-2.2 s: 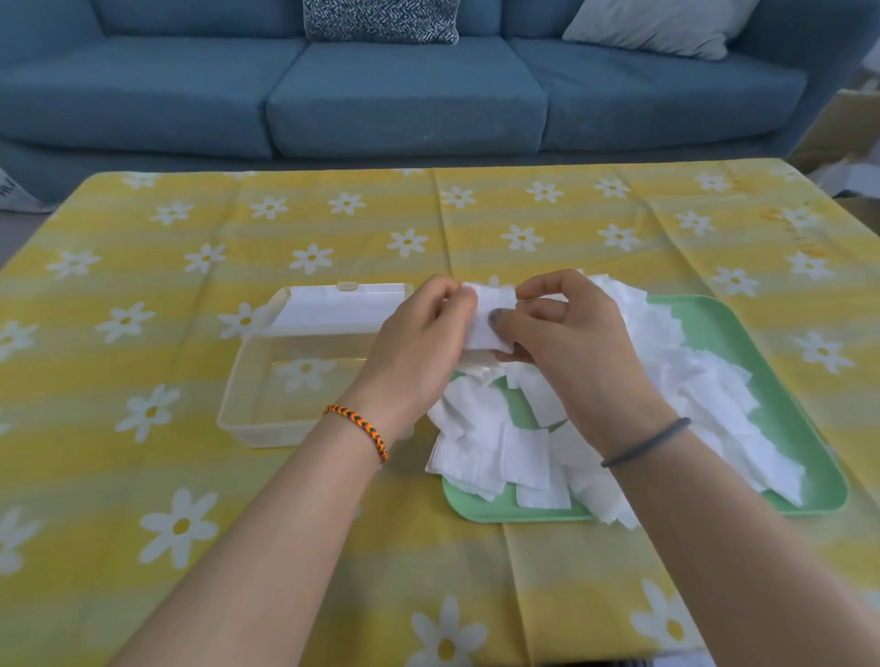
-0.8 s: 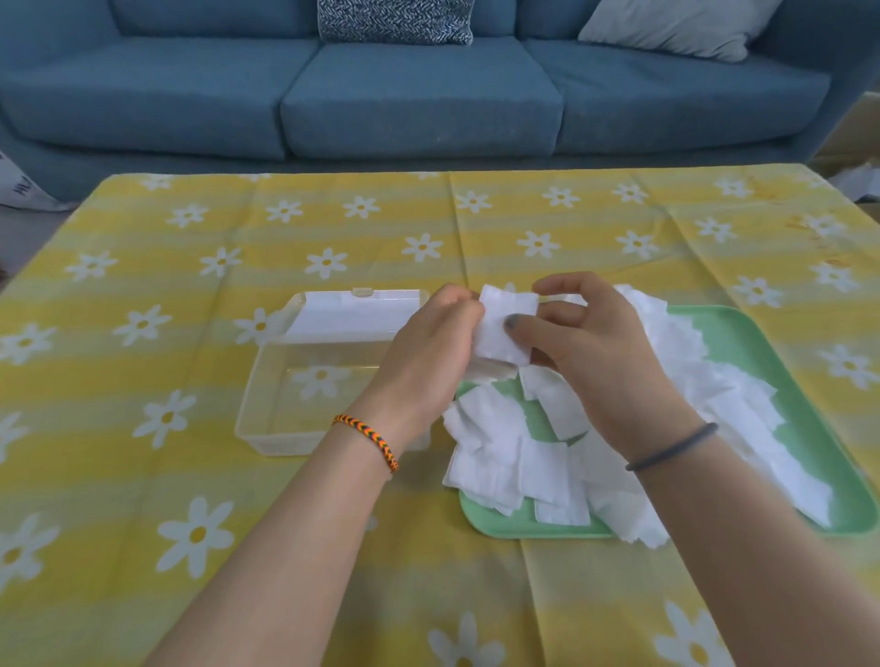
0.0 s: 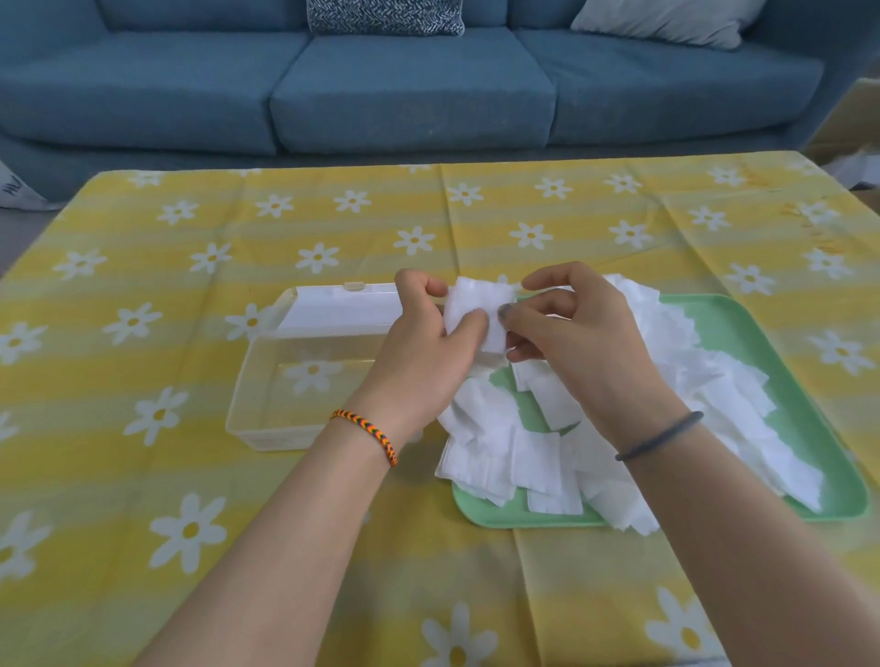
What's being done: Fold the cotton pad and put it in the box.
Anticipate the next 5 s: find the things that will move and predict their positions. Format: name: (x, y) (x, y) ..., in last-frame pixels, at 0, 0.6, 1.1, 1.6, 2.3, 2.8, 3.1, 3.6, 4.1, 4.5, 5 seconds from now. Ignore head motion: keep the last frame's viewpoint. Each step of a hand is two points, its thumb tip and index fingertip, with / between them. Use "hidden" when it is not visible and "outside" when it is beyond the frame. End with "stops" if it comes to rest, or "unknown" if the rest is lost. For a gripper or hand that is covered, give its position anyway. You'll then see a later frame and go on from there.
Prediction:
stack of white cotton pads: (478, 316) (500, 319) (477, 324) (490, 330) (494, 346) (498, 342) (490, 334) (496, 334) (497, 339) (509, 343) (481, 325)
white cotton pad: (536, 461) (536, 461) (536, 461) (535, 438) (518, 334) (519, 332) hidden hidden hidden hidden hidden
white cotton pad: (555, 495) (555, 495) (555, 495) (555, 495) (555, 495) (555, 495) (555, 495) (555, 491) (553, 332) (535, 342) hidden
left hand: (477, 305)/(451, 291) (496, 315)/(501, 294) (463, 308)/(458, 270) (471, 319)/(489, 302) (495, 300)/(515, 315) (519, 321)/(514, 318) (472, 322)/(460, 305) (483, 331)/(496, 312) (501, 336)/(525, 309) (525, 321)/(522, 318) (450, 300)/(462, 301)
right hand: (508, 309)/(522, 290) (510, 259)/(464, 298) (543, 450)/(527, 416) (543, 428)/(548, 418) (534, 323)/(546, 295) (535, 324)/(549, 304) (557, 355)/(555, 338) (554, 445)/(537, 435) (566, 307)/(573, 278) (546, 310)/(560, 283) (550, 382)/(525, 354)

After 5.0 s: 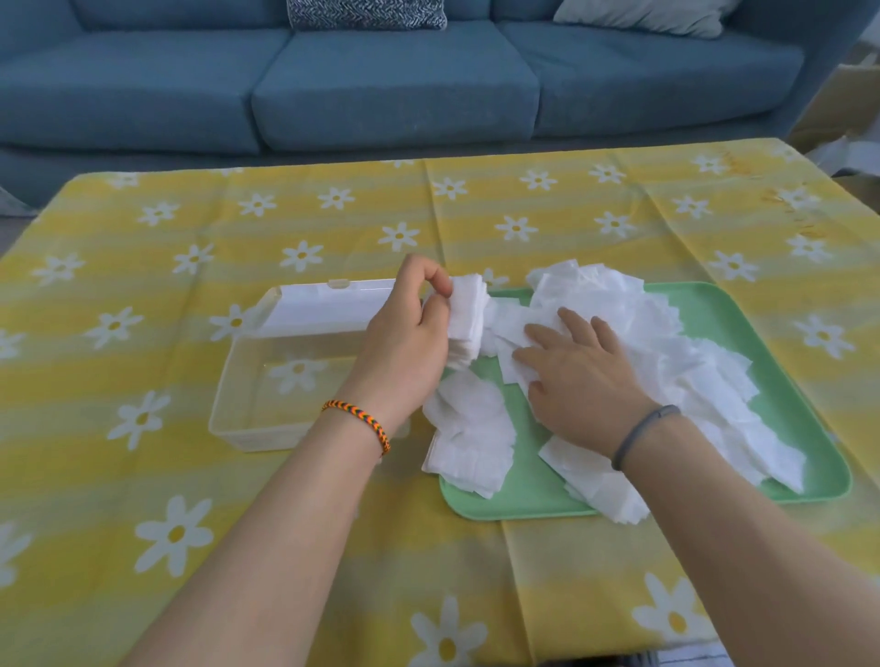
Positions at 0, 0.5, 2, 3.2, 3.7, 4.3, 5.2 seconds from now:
stack of white cotton pads: (463, 318) (463, 321) (491, 328) (455, 315) (483, 313) (457, 314) (477, 330)
white cotton pad: hidden (550, 284) (499, 321) hidden hidden hidden hidden
white cotton pad: hidden hidden hidden (528, 283) (487, 303) hidden hidden
left hand: (431, 293)/(444, 294) (435, 320)/(457, 303) (483, 298)/(479, 320) (446, 316)/(449, 302) (462, 285)/(464, 311) (428, 297)/(430, 289) (467, 314)/(493, 308)
right hand: (535, 374)/(511, 347) (555, 286)/(565, 263) (516, 302)/(533, 267) (540, 288)/(556, 266) (501, 303)/(520, 288) (552, 385)/(531, 383) (513, 306)/(523, 278)

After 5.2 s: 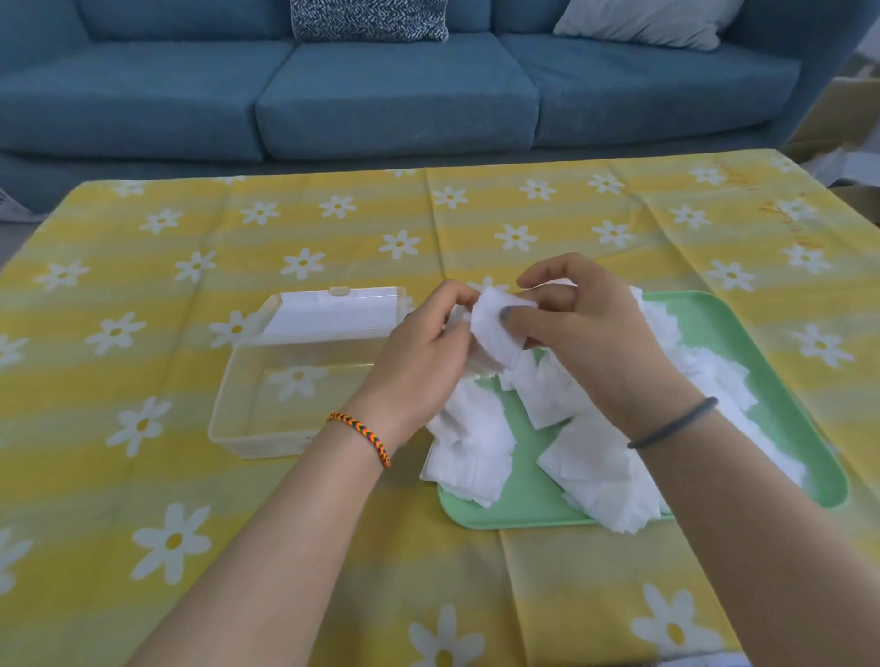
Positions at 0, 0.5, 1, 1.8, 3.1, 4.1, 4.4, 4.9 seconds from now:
stack of white cotton pads: (476, 338) (475, 328) (471, 324) (482, 333) (467, 320) (491, 323) (476, 318) (431, 330)
white cotton pad: (553, 393) (553, 393) (533, 367) (497, 318) hidden hidden hidden hidden
left hand: (466, 323)/(492, 317) (458, 319)/(450, 306) (450, 321)/(461, 314) (449, 309)/(469, 321) (443, 299)/(443, 307) (470, 315)/(457, 294) (488, 312)/(465, 290) (408, 311)/(407, 297)
right hand: (511, 315)/(522, 287) (539, 306)/(538, 286) (545, 389)/(536, 389) (522, 310)/(519, 294) (569, 265)/(582, 250) (511, 255)/(493, 272) (490, 260)/(473, 300) (413, 310)/(394, 321)

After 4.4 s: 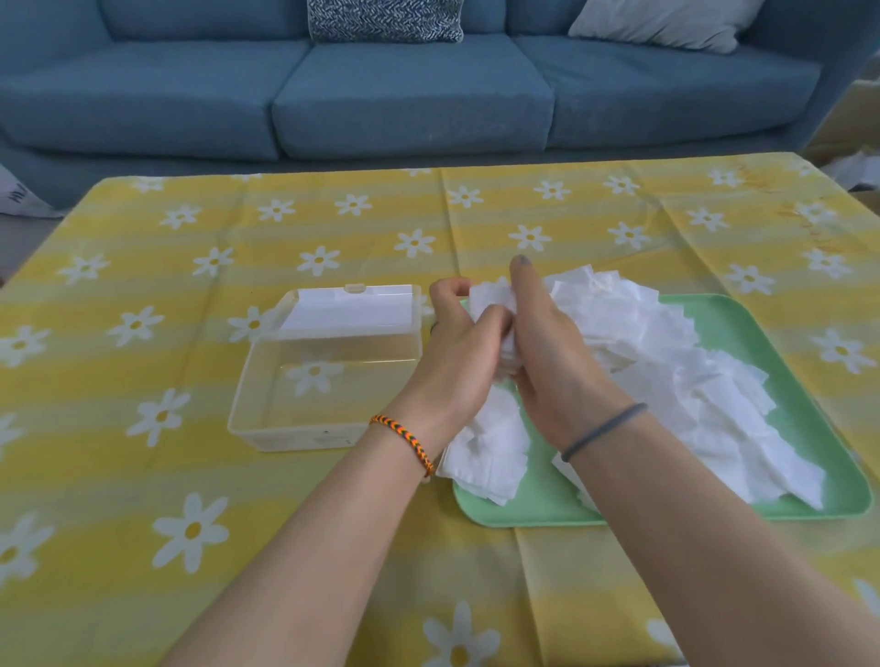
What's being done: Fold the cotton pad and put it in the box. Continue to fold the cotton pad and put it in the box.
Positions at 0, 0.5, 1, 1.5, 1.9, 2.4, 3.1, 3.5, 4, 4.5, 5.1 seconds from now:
stack of white cotton pads: (492, 316) (446, 328) (341, 371) (315, 373) (314, 371) (314, 366) (293, 372) stops
stack of white cotton pads: hidden hidden hidden hidden hidden hidden hidden hidden (489, 354) (461, 338) (454, 339)
white cotton pad: hidden hidden hidden hidden hidden hidden hidden hidden (492, 427) (492, 427) (507, 418)
left hand: (507, 310)/(483, 288) (427, 307)/(425, 294) (247, 347)/(242, 356) (297, 389)/(254, 363) (292, 380)/(263, 364) (316, 395)/(274, 362) (404, 368)/(405, 315) (435, 380)/(448, 346) (486, 361)/(482, 325) (460, 336)/(441, 304) (428, 334)/(460, 329)
right hand: (510, 258)/(490, 298) (432, 306)/(413, 317) (304, 337)/(363, 310) (294, 310)/(358, 313) (282, 292)/(345, 306) (279, 292)/(319, 318) (493, 379)/(490, 360) (488, 405)/(487, 397) (515, 359)/(504, 352) (514, 388)/(516, 381) (526, 401)/(522, 377)

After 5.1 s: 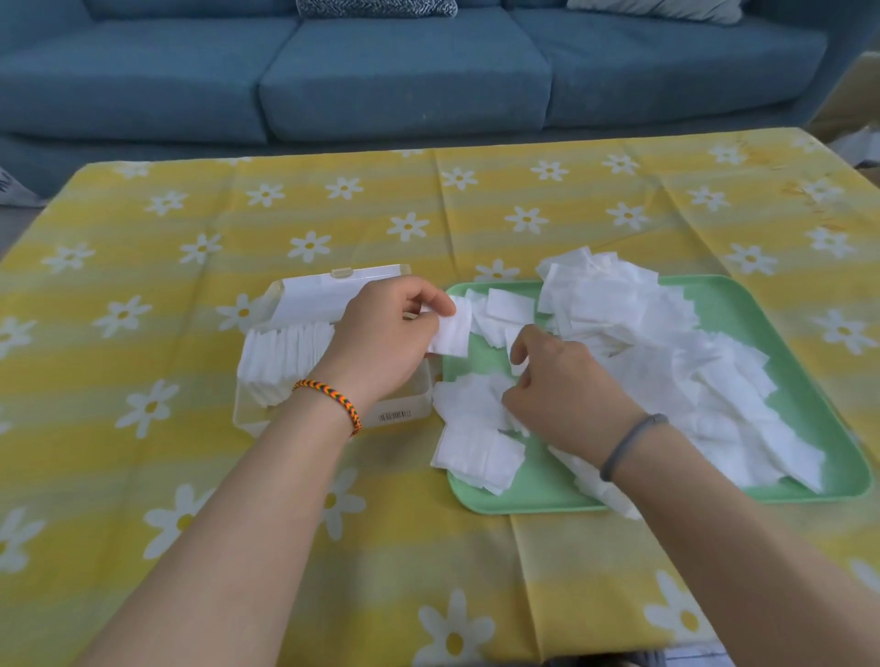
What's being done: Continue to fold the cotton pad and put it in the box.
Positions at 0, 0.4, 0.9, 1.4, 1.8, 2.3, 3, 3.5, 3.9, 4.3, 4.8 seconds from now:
stack of white cotton pads: (448, 325) (463, 342) (482, 332) (474, 323) (450, 313) (443, 316) (455, 323) (474, 321) (471, 310) (471, 339) (489, 333)
white cotton pad: (503, 404) (497, 317) hidden hidden hidden hidden hidden hidden hidden hidden hidden
white cotton pad: (467, 400) (467, 400) (467, 400) (467, 400) (467, 400) (459, 406) (510, 348) (502, 340) (488, 350) (507, 325) hidden
left hand: (421, 320)/(454, 314) (468, 294)/(477, 321) (470, 303)/(475, 322) (458, 315)/(454, 303) (417, 300)/(432, 291) (420, 305)/(439, 294) (456, 290)/(463, 303) (469, 306)/(476, 304) (446, 298)/(436, 282) (450, 309)/(487, 306) (464, 318)/(470, 299)
right hand: (523, 387)/(518, 363) (519, 311)/(499, 301) (499, 325)/(501, 312) (501, 317)/(501, 312) (492, 419)/(452, 417) (473, 417)/(445, 375) (514, 340)/(499, 324) (514, 344)/(509, 320) (508, 362)/(506, 333) (517, 312)/(512, 288) (512, 306)/(522, 285)

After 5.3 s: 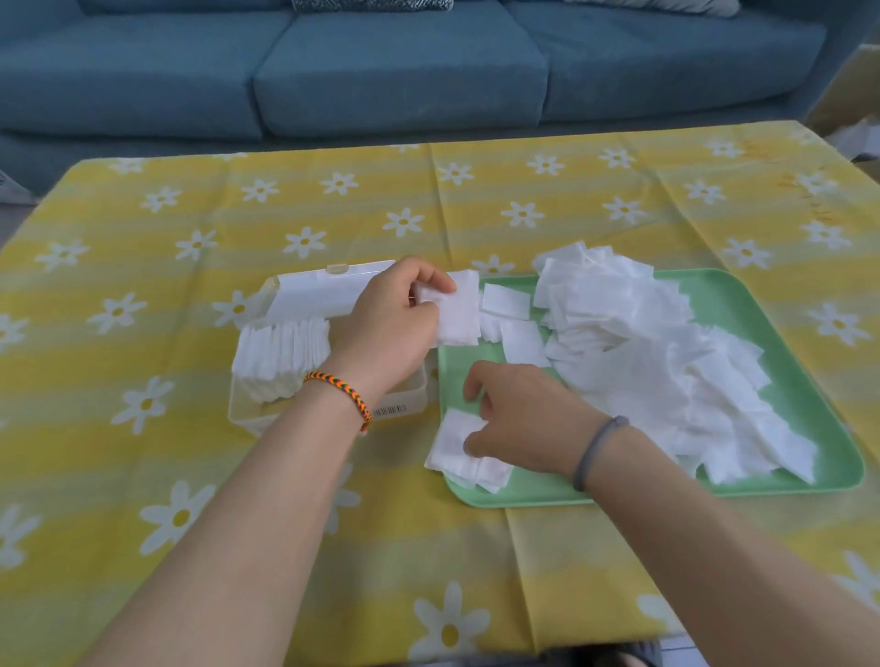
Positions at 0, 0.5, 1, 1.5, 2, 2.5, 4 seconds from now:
stack of white cotton pads: (454, 308) (459, 312) (461, 323) (476, 326) (452, 309) (452, 310) (481, 310)
white cotton pad: (457, 441) (475, 395) (503, 305) hidden hidden hidden hidden
white cotton pad: (491, 469) (491, 469) (491, 469) (491, 469) (491, 469) (483, 462) (497, 294)
left hand: (414, 318)/(455, 293) (423, 298)/(456, 288) (430, 304)/(444, 276) (466, 287)/(467, 289) (426, 305)/(433, 279) (419, 322)/(457, 289) (446, 307)/(467, 284)
right hand: (470, 433)/(467, 392) (489, 389)/(485, 376) (519, 300)/(518, 271) (494, 305)/(504, 277) (506, 360)/(510, 334) (485, 436)/(477, 417) (509, 292)/(509, 285)

